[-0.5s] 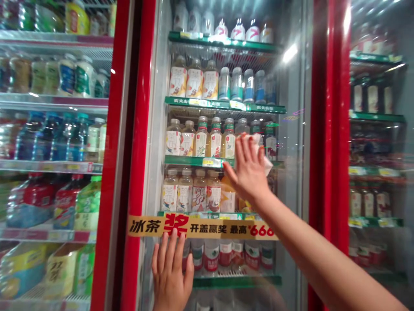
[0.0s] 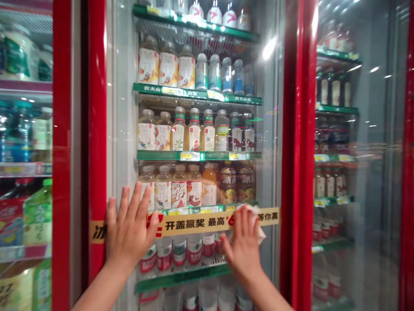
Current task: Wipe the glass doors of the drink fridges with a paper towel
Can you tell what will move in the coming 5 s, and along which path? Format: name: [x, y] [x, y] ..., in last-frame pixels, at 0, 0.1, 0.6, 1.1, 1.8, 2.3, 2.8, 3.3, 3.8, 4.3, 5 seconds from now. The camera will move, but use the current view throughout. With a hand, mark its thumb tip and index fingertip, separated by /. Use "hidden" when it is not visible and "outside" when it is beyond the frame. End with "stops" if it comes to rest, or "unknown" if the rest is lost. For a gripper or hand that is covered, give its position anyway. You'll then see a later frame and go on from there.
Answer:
white paper towel: [251, 223] [230, 245] [261, 239] [278, 257] [229, 303] [258, 273] [267, 241] [269, 249] [262, 264] outside [241, 287]
left hand: [156, 210]/[149, 187] [156, 211]/[150, 188] [156, 212]/[150, 189] [154, 249]/[157, 228] [153, 252]/[155, 230] [155, 248]/[158, 230] [155, 247]/[157, 229] [154, 248]/[156, 230] [153, 247]/[156, 230] stops
right hand: [228, 232]/[242, 209] [213, 266]/[212, 237] [232, 256]/[239, 232] [242, 263]/[265, 251] outside/[210, 294] [229, 284]/[243, 262] [237, 253]/[251, 233] [245, 255]/[264, 239] [237, 273]/[250, 251] outside [216, 304]/[229, 279]

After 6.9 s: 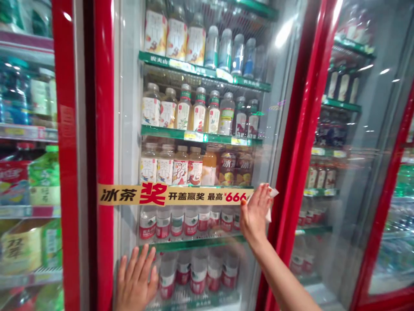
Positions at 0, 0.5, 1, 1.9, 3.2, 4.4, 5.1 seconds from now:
white paper towel: [265, 200] [268, 204] [267, 207] [197, 176] [231, 226] [264, 212] [190, 213]
right hand: [238, 207]/[255, 192] [238, 210]/[256, 195] [235, 219]/[249, 201] [172, 206]/[160, 189] [213, 235]/[214, 216] [242, 213]/[259, 201] [174, 226]/[175, 203]

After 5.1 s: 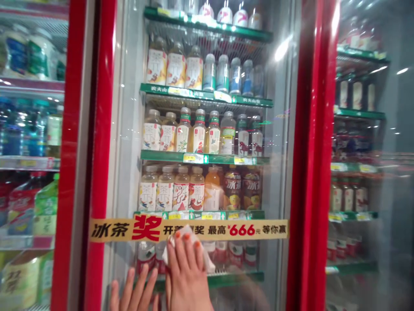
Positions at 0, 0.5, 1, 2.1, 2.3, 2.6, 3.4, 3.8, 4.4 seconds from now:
white paper towel: [188, 251] [218, 251] [207, 271] [250, 251] [243, 230] [165, 246] [147, 280] [160, 301] [131, 262]
right hand: [170, 268]/[171, 239] [206, 260]/[207, 237] [190, 293]/[189, 259] [236, 247]/[244, 227] [229, 230]/[243, 212] [145, 268]/[141, 241] [250, 251]/[256, 231] [252, 250]/[258, 233] [254, 249]/[258, 233]

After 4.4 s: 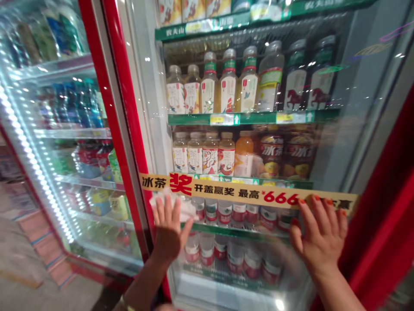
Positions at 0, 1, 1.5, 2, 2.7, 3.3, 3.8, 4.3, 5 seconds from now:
white paper towel: [172, 208] [160, 192] [164, 206] [169, 212] [216, 207] [185, 211] [195, 213] [264, 183] [314, 209]
left hand: [190, 220]/[180, 202] [184, 205]/[166, 187] [189, 215]/[172, 200] [191, 223]/[177, 208] [231, 237]/[216, 200] [208, 225]/[195, 200] [220, 240]/[212, 206] [234, 236]/[232, 181] [193, 192]/[183, 171]
right hand: [294, 219]/[304, 205] [296, 223]/[302, 205] [300, 227]/[306, 209] [297, 227]/[305, 212] [295, 226]/[303, 211] unknown

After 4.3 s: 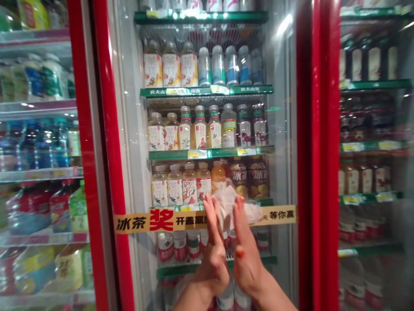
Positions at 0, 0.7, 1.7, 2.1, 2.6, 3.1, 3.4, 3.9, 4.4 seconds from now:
white paper towel: [233, 206] [269, 221] [251, 184] [226, 172] [261, 151] [247, 163] [246, 168] [281, 134] [286, 100]
left hand: [213, 258]/[209, 206] [174, 223]/[165, 203] [173, 223]/[162, 203] [171, 221]/[161, 202] [170, 221]/[161, 203] [168, 210]/[161, 187] [176, 180]/[171, 156] [174, 180]/[169, 157] [174, 181]/[168, 158]
right hand: [230, 252]/[228, 211] [235, 234]/[242, 211] [232, 195]/[231, 171] [195, 192]/[188, 167] [242, 161]/[241, 141] [226, 189]/[234, 151] [231, 202]/[242, 156] [241, 163]/[263, 128] [239, 119]/[263, 95]

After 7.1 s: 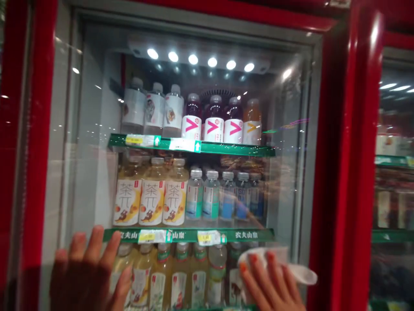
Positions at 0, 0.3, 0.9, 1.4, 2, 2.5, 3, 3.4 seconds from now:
white paper towel: outside outside [297, 251] [263, 198] [138, 198] [72, 218] [108, 212] [236, 280]
left hand: [131, 265]/[116, 239] [129, 264]/[115, 242] [119, 275]/[109, 248] [103, 292]/[74, 270] outside/[37, 279] [94, 295]/[18, 295] [89, 287]/[48, 269] [131, 263]/[105, 240]

